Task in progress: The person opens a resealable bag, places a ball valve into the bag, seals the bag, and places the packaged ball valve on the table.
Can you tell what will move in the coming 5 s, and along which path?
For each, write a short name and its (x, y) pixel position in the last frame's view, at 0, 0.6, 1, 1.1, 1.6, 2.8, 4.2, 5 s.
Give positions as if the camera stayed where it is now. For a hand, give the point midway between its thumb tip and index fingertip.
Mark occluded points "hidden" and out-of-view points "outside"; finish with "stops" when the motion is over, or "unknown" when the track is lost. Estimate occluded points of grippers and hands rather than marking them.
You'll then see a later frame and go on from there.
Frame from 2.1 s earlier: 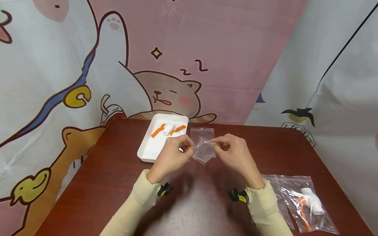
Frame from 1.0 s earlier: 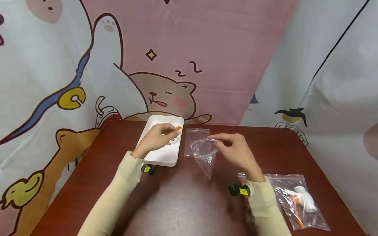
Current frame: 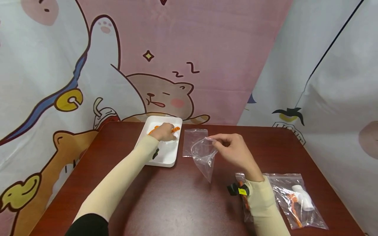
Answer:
clear resealable bag: (204, 157) (204, 158) (205, 159) (205, 159) (203, 160) (202, 162) (201, 168) (204, 163)
white ball valve with orange handle: (171, 133) (171, 133) (172, 130) (173, 129) (172, 126) (184, 128) (206, 146) (204, 151)
left hand: (178, 136) (177, 139) (179, 134) (179, 132) (179, 125) (191, 123) (215, 148) (211, 152)

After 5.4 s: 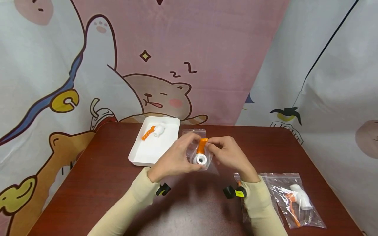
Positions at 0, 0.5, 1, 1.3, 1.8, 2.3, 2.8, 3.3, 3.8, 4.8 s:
clear resealable bag: (204, 159) (204, 157) (201, 161) (200, 161) (192, 154) (189, 161) (192, 166) (195, 164) (196, 161) (197, 156)
white ball valve with orange handle: (201, 155) (202, 157) (201, 163) (197, 165) (189, 159) (188, 167) (194, 169) (195, 170) (196, 168) (197, 162)
left hand: (207, 155) (207, 155) (205, 149) (203, 145) (191, 139) (187, 145) (180, 157) (183, 161) (187, 152) (188, 144)
right hand: (210, 148) (209, 146) (205, 149) (206, 150) (206, 156) (210, 162) (209, 157) (214, 157) (217, 151) (218, 148)

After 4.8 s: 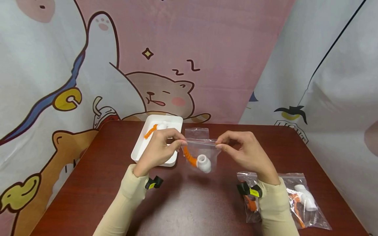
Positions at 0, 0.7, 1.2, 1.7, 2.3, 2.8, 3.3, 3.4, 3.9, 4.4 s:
clear resealable bag: (200, 155) (197, 156) (197, 165) (196, 163) (198, 165) (197, 161) (196, 159) (195, 157) stops
white ball valve with orange handle: (200, 162) (193, 163) (197, 170) (194, 169) (197, 169) (196, 166) (193, 165) (191, 164) stops
left hand: (191, 143) (196, 146) (202, 151) (200, 150) (203, 151) (199, 148) (195, 144) (194, 143) (190, 140) (191, 141)
right hand: (221, 148) (219, 147) (204, 152) (206, 153) (205, 153) (209, 151) (211, 150) (212, 149) (218, 147) (220, 148)

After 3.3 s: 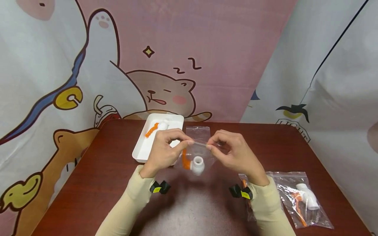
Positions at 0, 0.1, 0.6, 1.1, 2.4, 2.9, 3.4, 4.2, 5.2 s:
clear resealable bag: (197, 157) (197, 155) (196, 153) (195, 153) (198, 161) (193, 154) (192, 153) (196, 156) (218, 164)
white ball valve with orange handle: (195, 164) (193, 163) (192, 161) (191, 161) (196, 169) (189, 162) (189, 161) (199, 164) (220, 175)
left hand: (197, 143) (195, 142) (192, 139) (193, 140) (201, 146) (190, 138) (190, 138) (191, 139) (176, 161)
right hand: (212, 149) (214, 148) (220, 146) (221, 146) (211, 151) (218, 150) (219, 146) (209, 143) (229, 147)

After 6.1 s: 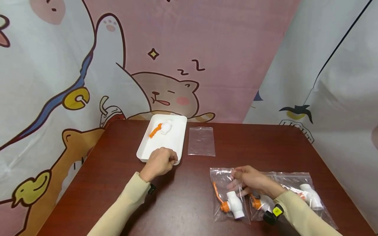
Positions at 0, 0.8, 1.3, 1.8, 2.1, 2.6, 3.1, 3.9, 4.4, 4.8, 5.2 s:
clear resealable bag: (201, 142) (201, 142) (201, 142) (200, 141) (201, 143) (203, 149) (204, 150) (204, 150) (202, 150) (202, 150) (204, 146)
right hand: (235, 176) (232, 166) (214, 146) (201, 147) (202, 150) (207, 158) (213, 139) (215, 138) (217, 138) (219, 138) (222, 131)

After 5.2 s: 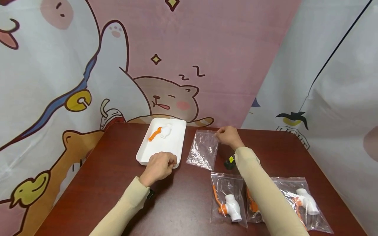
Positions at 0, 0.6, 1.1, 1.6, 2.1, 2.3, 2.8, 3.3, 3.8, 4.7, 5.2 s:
clear resealable bag: (203, 150) (208, 142) (211, 144) (206, 165) (207, 168) (205, 167) (199, 158) (197, 152) (200, 154) (201, 159) (201, 157)
left hand: (178, 166) (178, 166) (186, 154) (201, 145) (204, 160) (203, 162) (205, 158) (205, 159) (205, 156) (202, 159) (198, 158)
right hand: (220, 136) (224, 130) (229, 133) (221, 146) (214, 151) (213, 151) (213, 148) (203, 155) (206, 156) (210, 160) (212, 159)

